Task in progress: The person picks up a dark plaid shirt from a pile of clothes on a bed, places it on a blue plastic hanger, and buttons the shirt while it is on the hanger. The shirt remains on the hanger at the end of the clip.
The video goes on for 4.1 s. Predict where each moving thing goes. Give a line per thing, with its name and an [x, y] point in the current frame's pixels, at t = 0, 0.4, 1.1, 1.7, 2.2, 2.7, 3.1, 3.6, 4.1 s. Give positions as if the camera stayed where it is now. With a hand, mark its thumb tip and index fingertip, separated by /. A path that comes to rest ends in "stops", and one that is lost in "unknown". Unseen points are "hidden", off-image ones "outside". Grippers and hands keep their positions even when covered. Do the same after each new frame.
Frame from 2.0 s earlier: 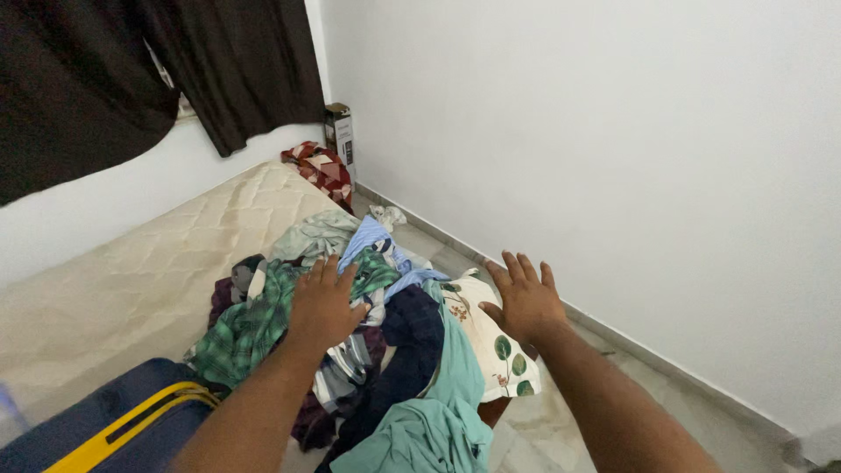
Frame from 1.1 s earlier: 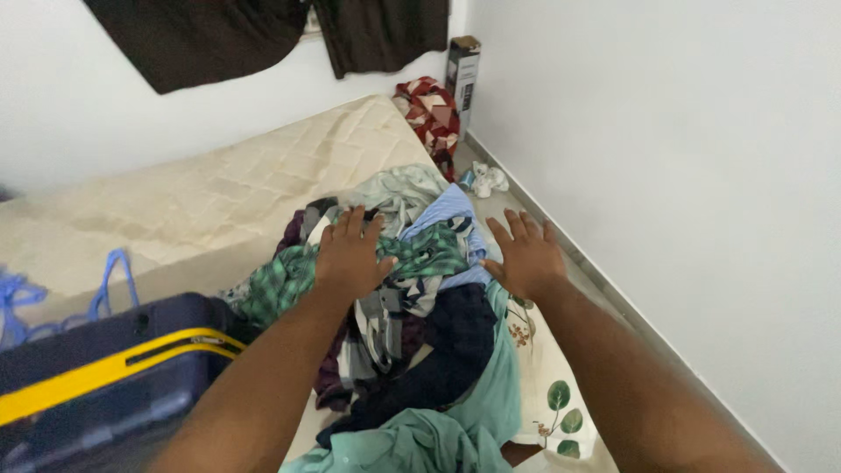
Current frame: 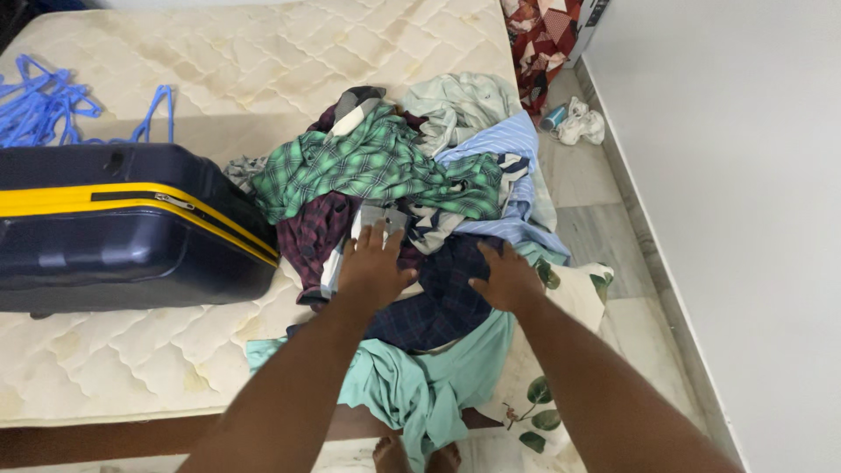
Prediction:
dark navy plaid shirt: [440, 296] [444, 290] [449, 197] [393, 217] [316, 304] [193, 302] outside outside outside
left hand: [413, 275]/[398, 228] [430, 262]/[413, 260] [414, 166]/[429, 159] [257, 210]/[253, 184] [251, 205]/[268, 194] outside outside outside outside
right hand: [472, 284]/[483, 244] [459, 266]/[460, 259] [514, 204]/[505, 205] [445, 173]/[456, 138] [311, 220]/[302, 181] [315, 251]/[331, 196] [181, 323]/[211, 268] [32, 368]/[34, 357] outside

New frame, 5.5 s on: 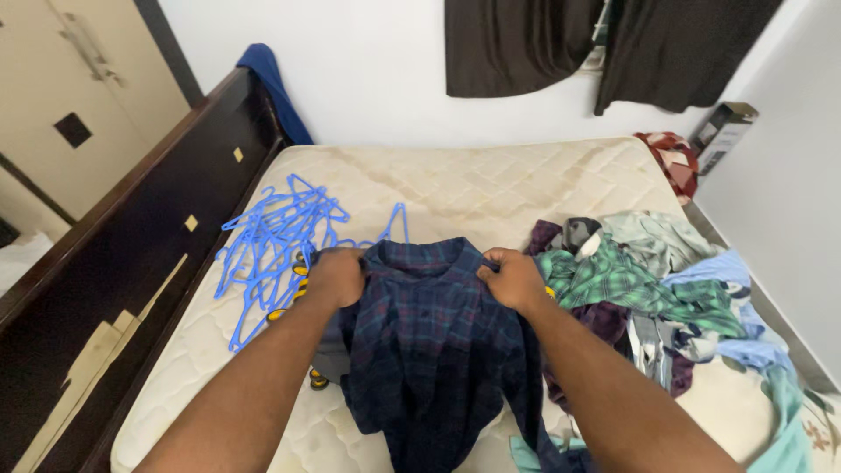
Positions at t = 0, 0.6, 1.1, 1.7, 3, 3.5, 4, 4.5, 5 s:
dark navy plaid shirt: [427, 342] [438, 327] [440, 331] [416, 366] [422, 352] [423, 354] [361, 314] [360, 311] [367, 307]
blue plastic hanger: [289, 367] [289, 367] [289, 367] [289, 367] hidden [297, 326] [293, 323] [287, 339] [266, 250]
left hand: [365, 269]/[366, 263] [378, 252]/[375, 243] [384, 281]/[382, 256] [301, 319]/[286, 279] [284, 314]/[284, 313] [281, 311]/[284, 309] [278, 324]/[281, 313] [271, 336]/[288, 341] [269, 278]/[273, 273]
right hand: [478, 270]/[482, 262] [480, 256]/[484, 248] [472, 281]/[469, 250] [380, 302]/[396, 261] [409, 299]/[417, 285] [389, 315]/[402, 291] [291, 332]/[288, 288] [292, 313]/[294, 300] [305, 327]/[297, 300]

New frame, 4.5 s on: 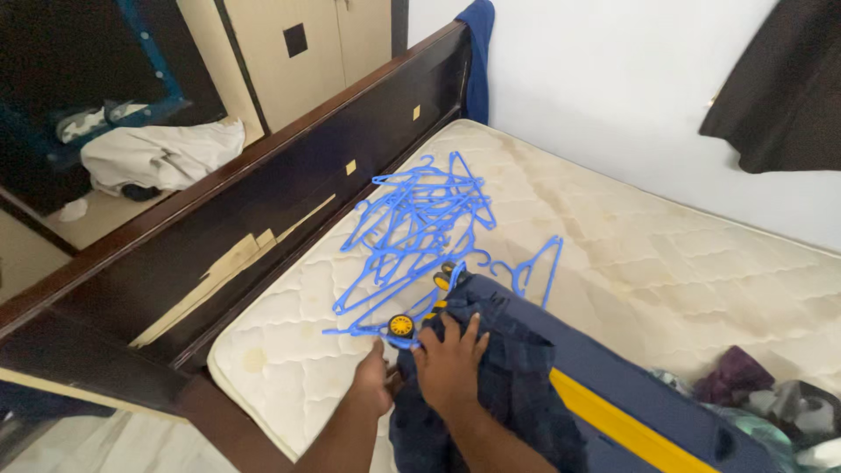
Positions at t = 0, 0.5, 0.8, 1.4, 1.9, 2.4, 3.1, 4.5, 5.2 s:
dark navy plaid shirt: [486, 388] [497, 388] [482, 397] [489, 427] [510, 435] [535, 433] [546, 452] [564, 472] outside
blue plastic hanger: [388, 336] [414, 244] [500, 244] [548, 344] [634, 376] [684, 470] outside outside outside
left hand: [378, 339]/[390, 349] [406, 290]/[411, 284] [442, 302]/[446, 292] [470, 354]/[454, 310] [496, 346]/[486, 331] [541, 329]/[554, 317] [561, 344]/[574, 330] [575, 369]/[577, 330] [635, 422]/[609, 417]
right hand: [415, 350]/[422, 335] [422, 378]/[427, 341] [471, 349]/[485, 320] [555, 342]/[540, 330] [655, 386]/[631, 363] outside outside [629, 432]/[630, 427] [620, 430]/[641, 426]

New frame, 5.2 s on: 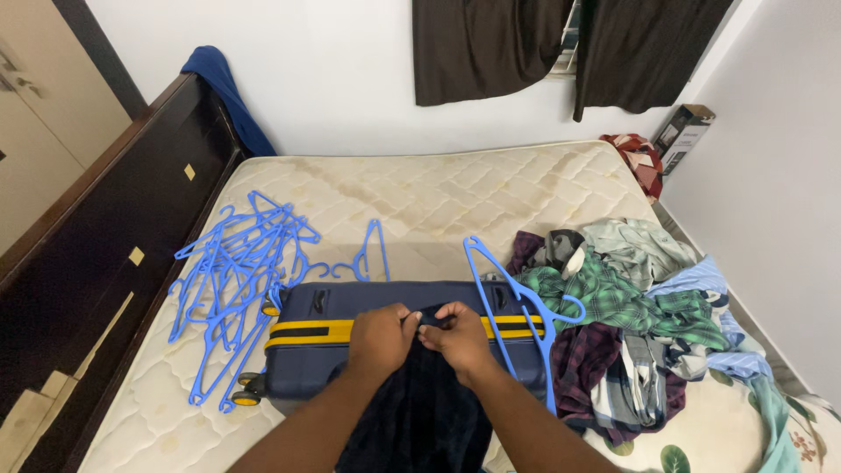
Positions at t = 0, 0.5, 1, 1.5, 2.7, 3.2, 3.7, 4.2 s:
dark navy plaid shirt: [418, 401] [416, 417] [418, 407] [420, 413] [414, 420] [410, 419] [404, 409] [400, 392]
left hand: [418, 314]/[406, 323] [413, 306]/[407, 319] [379, 297]/[373, 298] [408, 324]/[398, 323] [414, 324]/[413, 331] [406, 330]/[403, 326] [375, 309]/[371, 315] [404, 323]/[397, 320]
right hand: [422, 327]/[435, 315] [421, 324]/[434, 311] [455, 305]/[455, 297] [427, 284]/[431, 277] [418, 330]/[421, 332] [411, 337]/[421, 347] [416, 297]/[421, 312] [411, 280]/[422, 290]

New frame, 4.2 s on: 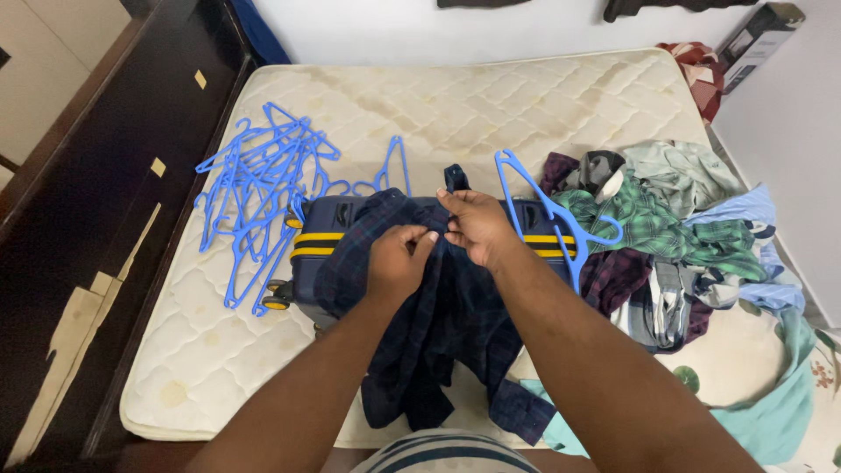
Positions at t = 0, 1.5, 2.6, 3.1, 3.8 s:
left hand: [433, 236]/[425, 233] [432, 236]/[430, 240] [409, 248]/[396, 241] [427, 277]/[419, 273] [419, 267]/[423, 276]
right hand: [440, 193]/[451, 204] [433, 247]/[434, 253] [455, 224]/[450, 237] [454, 221]/[453, 235] [426, 274]/[427, 277]

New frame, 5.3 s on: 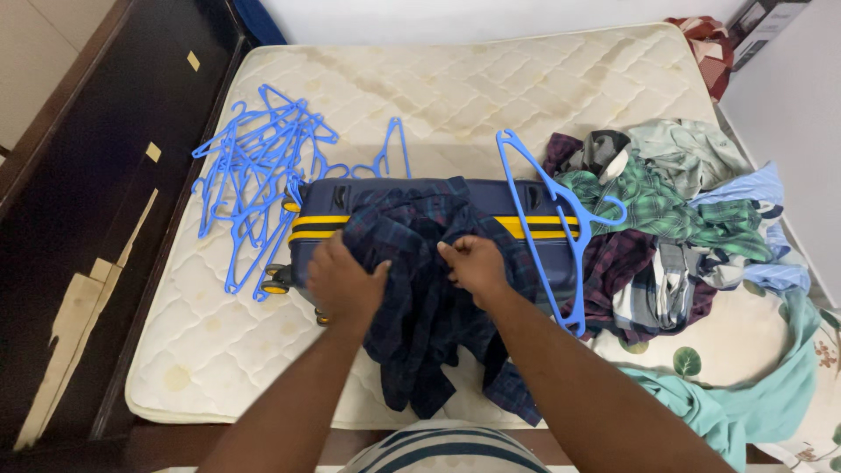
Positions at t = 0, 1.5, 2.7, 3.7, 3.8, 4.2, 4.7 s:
dark navy plaid shirt: [423, 286] [402, 260] [402, 251] [396, 262] stops
left hand: [384, 263]/[336, 235] [367, 240]/[360, 243] [383, 237]/[386, 244] [353, 239]/[340, 213] [370, 248]/[355, 232] [395, 277]/[386, 275] [391, 255]/[380, 245]
right hand: [439, 246]/[448, 258] [448, 220]/[457, 200] [387, 239]/[389, 248] [435, 218]/[432, 227] [431, 211]/[428, 221] [431, 188]/[429, 198] [416, 193]/[414, 202]

